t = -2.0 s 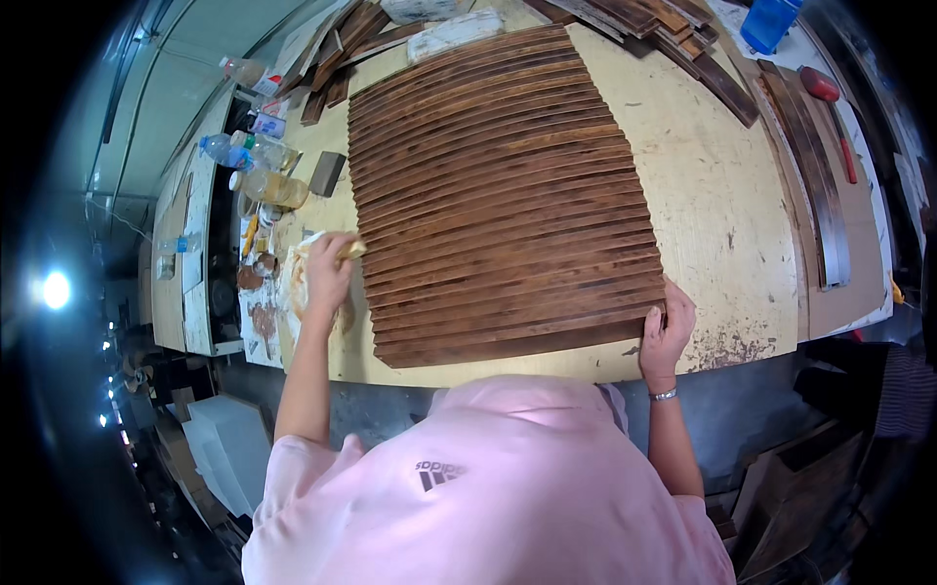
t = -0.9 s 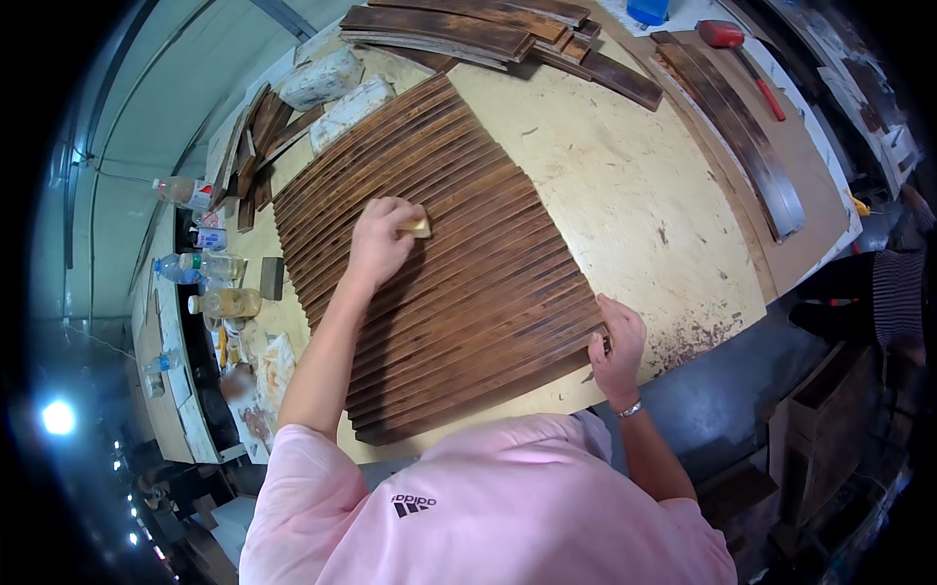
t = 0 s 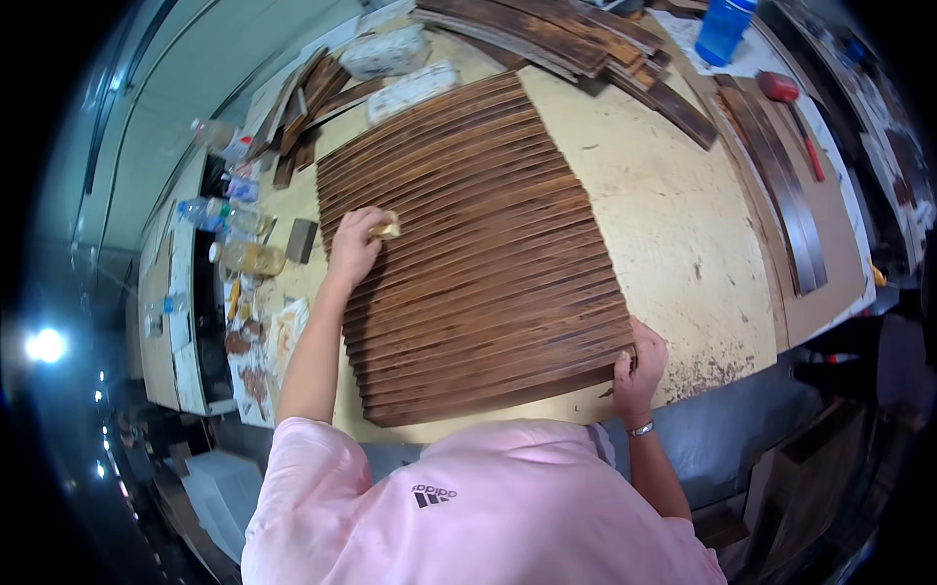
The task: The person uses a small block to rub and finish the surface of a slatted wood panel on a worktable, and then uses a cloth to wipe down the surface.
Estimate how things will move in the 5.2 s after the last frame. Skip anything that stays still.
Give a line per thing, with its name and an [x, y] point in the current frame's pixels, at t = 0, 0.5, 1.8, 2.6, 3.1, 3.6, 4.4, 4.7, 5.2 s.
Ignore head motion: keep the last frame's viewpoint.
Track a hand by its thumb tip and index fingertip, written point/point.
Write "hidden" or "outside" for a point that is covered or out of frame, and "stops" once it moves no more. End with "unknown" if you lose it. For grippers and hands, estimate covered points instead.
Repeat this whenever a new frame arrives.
small yellow block: [385, 227] [404, 210] [495, 217] [353, 257] [628, 196] [435, 245] [468, 179] [556, 132] [329, 229]
left hand: [372, 241]/[385, 221] [390, 222]/[404, 202] [475, 225]/[494, 207] [349, 269]/[346, 253] [610, 198]/[621, 185] [419, 261]/[432, 240] [448, 188]/[466, 163] [535, 135]/[560, 120] [318, 241]/[332, 215]
right hand: [621, 357]/[634, 320] [624, 349]/[634, 318] [632, 345]/[641, 318] [632, 345]/[639, 320] [624, 351]/[636, 319] [623, 351]/[635, 319] [590, 197]/[587, 172] [581, 196]/[577, 172] [585, 193]/[578, 170]

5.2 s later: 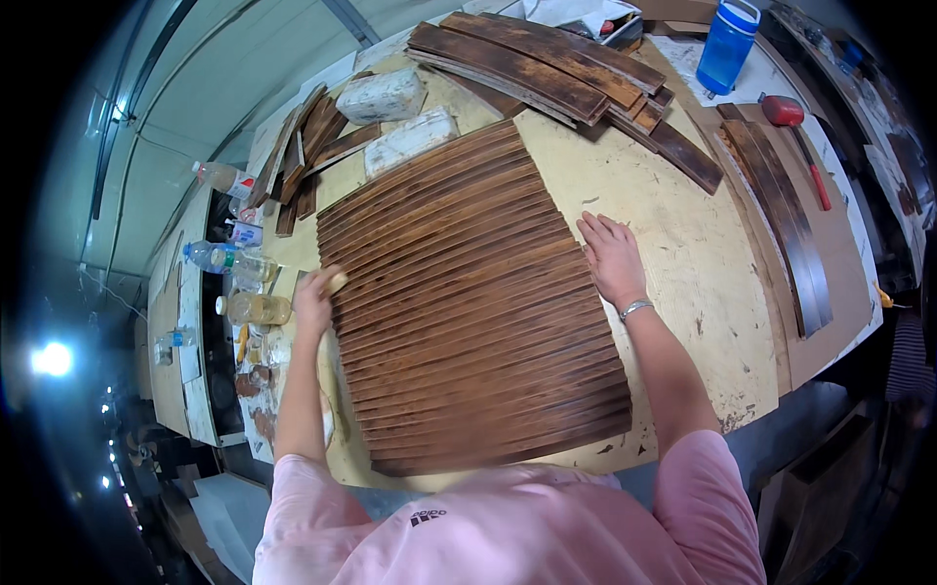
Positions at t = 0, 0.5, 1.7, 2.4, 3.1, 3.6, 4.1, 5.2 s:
small yellow block: [335, 282] [534, 166] [514, 163] [429, 191] [531, 200] [308, 292] [473, 202] [379, 255]
left hand: [325, 294]/[338, 269] [514, 171]/[535, 156] [486, 167]/[511, 152] [423, 203]/[420, 183] [509, 205]/[530, 193] [305, 297]/[312, 275] [465, 213]/[462, 196] [380, 271]/[369, 257]

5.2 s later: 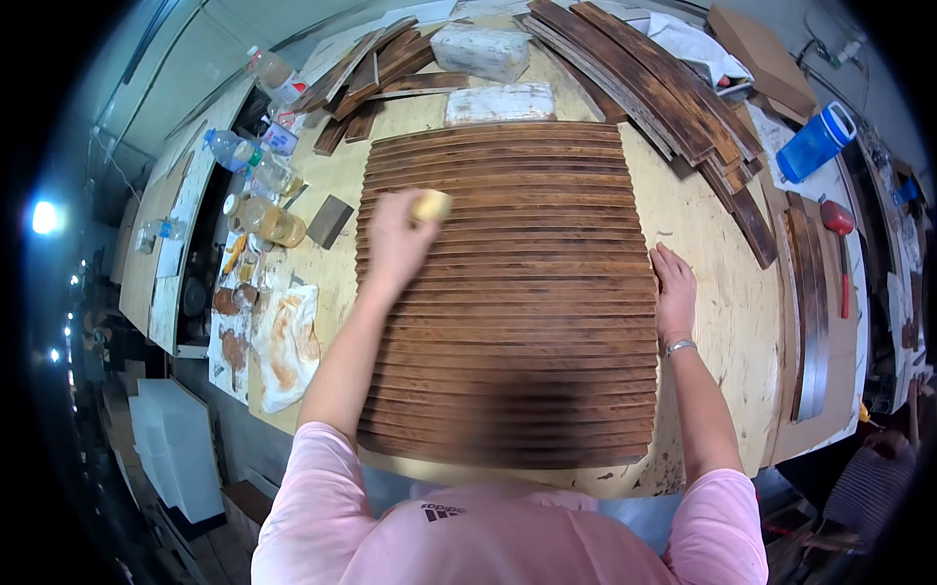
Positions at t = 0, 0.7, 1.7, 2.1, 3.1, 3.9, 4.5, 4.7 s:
small yellow block: [430, 206] [421, 221] [428, 260] [428, 260] [390, 203] [431, 170] [600, 223] [587, 172]
gray sanding block: [329, 221] [329, 221] [329, 221] [332, 226] [306, 253] stops
left hand: [429, 224]/[423, 205] [397, 229]/[402, 210] [406, 249]/[407, 230] [330, 250]/[314, 229] [395, 210]/[385, 195] [442, 176]/[430, 164] [600, 234]/[596, 212] [598, 185]/[593, 174]

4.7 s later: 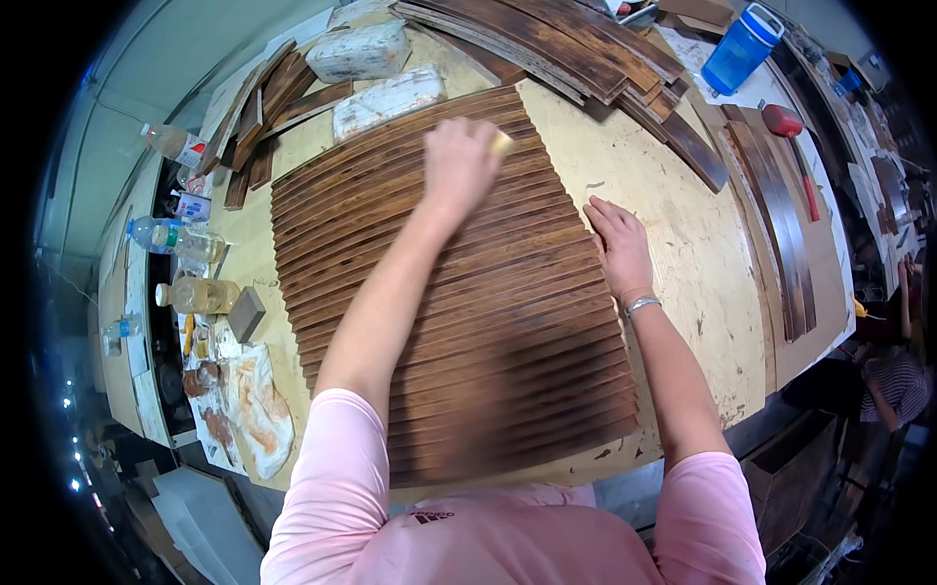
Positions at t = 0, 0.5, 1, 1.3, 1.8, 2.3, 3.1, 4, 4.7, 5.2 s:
small yellow block: [499, 145] [573, 175] [356, 216] [466, 172] [464, 204] [318, 258] [299, 265] [301, 248] [534, 143] [506, 76]
left hand: [511, 155]/[503, 145] [575, 185]/[565, 168] [362, 224]/[350, 210] [463, 184]/[460, 163] [453, 214]/[457, 190] [317, 270]/[306, 251] [298, 273]/[289, 255] [300, 256]/[288, 243] [527, 150]/[537, 131] [496, 82]/[507, 70]

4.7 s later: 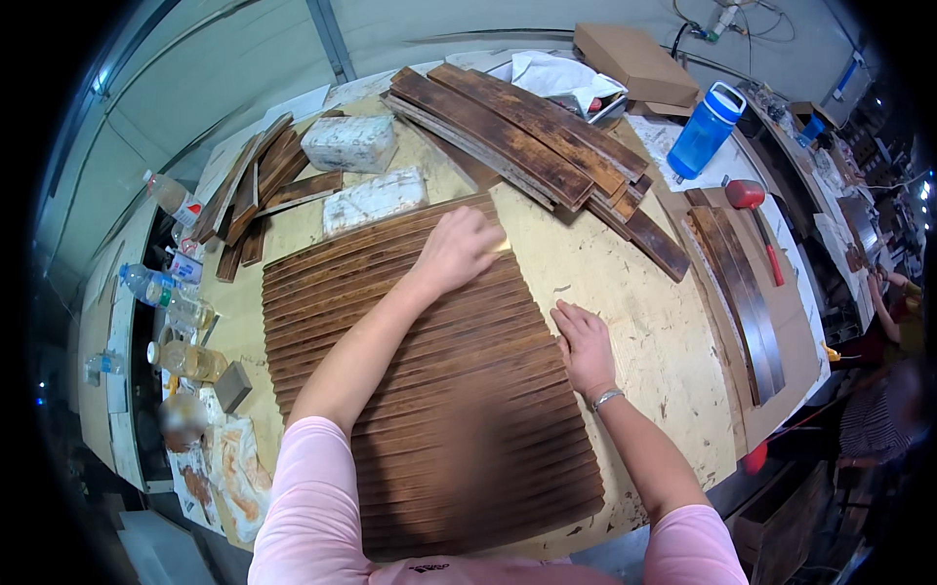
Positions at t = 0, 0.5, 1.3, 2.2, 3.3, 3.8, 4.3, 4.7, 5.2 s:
small yellow block: [499, 244] [473, 176] [253, 275] [396, 204] [404, 210] [493, 233] [490, 194] [354, 236] [300, 264]
left hand: [492, 253]/[501, 235] [464, 184]/[475, 172] [247, 277]/[253, 265] [397, 209]/[390, 197] [387, 219]/[397, 205] [478, 227]/[480, 211] [491, 199]/[481, 185] [359, 239]/[342, 233] [306, 262]/[290, 263]

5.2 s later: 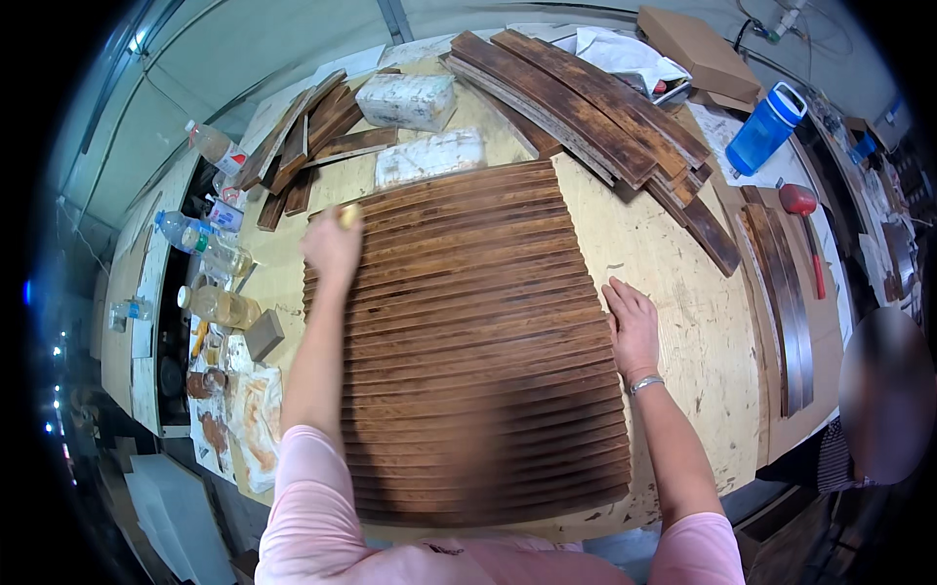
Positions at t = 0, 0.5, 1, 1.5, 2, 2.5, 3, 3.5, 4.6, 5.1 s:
small yellow block: [350, 216] [586, 172] [320, 231] [381, 200] [413, 192] [357, 203] hidden hidden [352, 208] [324, 216]
left hand: [356, 214]/[339, 214] [586, 182]/[575, 165] [322, 236]/[310, 229] [377, 209]/[370, 193] [387, 197]/[408, 177] [336, 208]/[351, 189] [277, 230]/[283, 208] [258, 232]/[264, 217] [339, 213]/[352, 198] [309, 220]/[319, 206]
right hand: [613, 316]/[607, 288] [611, 318]/[604, 289] [612, 316]/[606, 288] [621, 313]/[613, 289] [634, 325]/[633, 295] [594, 317]/[592, 291] [592, 320]/[591, 293] [576, 310]/[575, 281] [629, 334]/[623, 303] [629, 334]/[623, 304]

